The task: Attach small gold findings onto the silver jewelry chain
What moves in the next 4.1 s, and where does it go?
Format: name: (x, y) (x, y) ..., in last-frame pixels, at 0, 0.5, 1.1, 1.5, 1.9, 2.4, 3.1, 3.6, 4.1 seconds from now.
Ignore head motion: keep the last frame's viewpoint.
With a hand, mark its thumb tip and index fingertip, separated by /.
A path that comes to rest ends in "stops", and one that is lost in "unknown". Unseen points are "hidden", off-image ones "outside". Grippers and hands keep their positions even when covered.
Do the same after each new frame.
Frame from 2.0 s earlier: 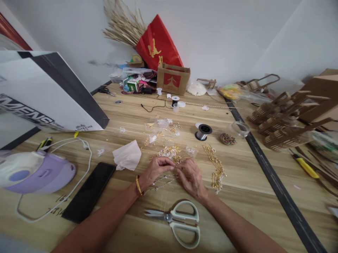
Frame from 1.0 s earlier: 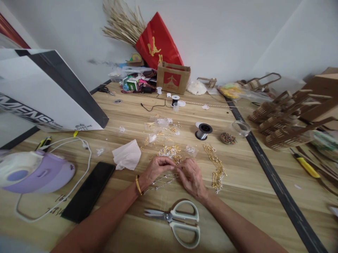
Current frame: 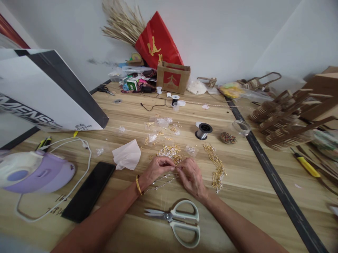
left hand: (176, 170)/(175, 168) (177, 169)/(174, 166) (176, 167)/(175, 167) (177, 167)/(173, 164) (176, 165)/(171, 163) (176, 166)/(172, 163) (177, 166)/(172, 164) (174, 164)/(171, 162) (163, 153)/(164, 152)

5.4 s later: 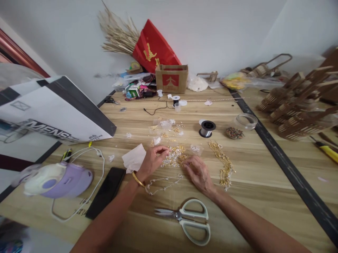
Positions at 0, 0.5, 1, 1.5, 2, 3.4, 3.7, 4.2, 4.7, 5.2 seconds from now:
left hand: (170, 152)/(171, 153) (171, 158)/(172, 158) (172, 158)/(174, 157) (172, 157)/(174, 159) (169, 162)/(169, 163) (168, 160)/(173, 158) (170, 162)/(173, 165) (169, 161)/(172, 161) (176, 165)/(179, 162) (178, 167)/(180, 168)

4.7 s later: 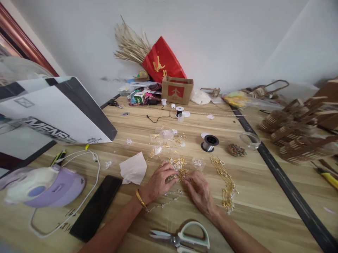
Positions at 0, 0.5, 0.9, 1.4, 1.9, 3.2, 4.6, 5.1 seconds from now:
left hand: (178, 180)/(180, 176) (179, 183)/(182, 184) (179, 182)/(182, 185) (179, 182)/(181, 185) (179, 181)/(180, 184) (177, 180)/(180, 183) (171, 172)/(174, 173) (170, 172)/(170, 174)

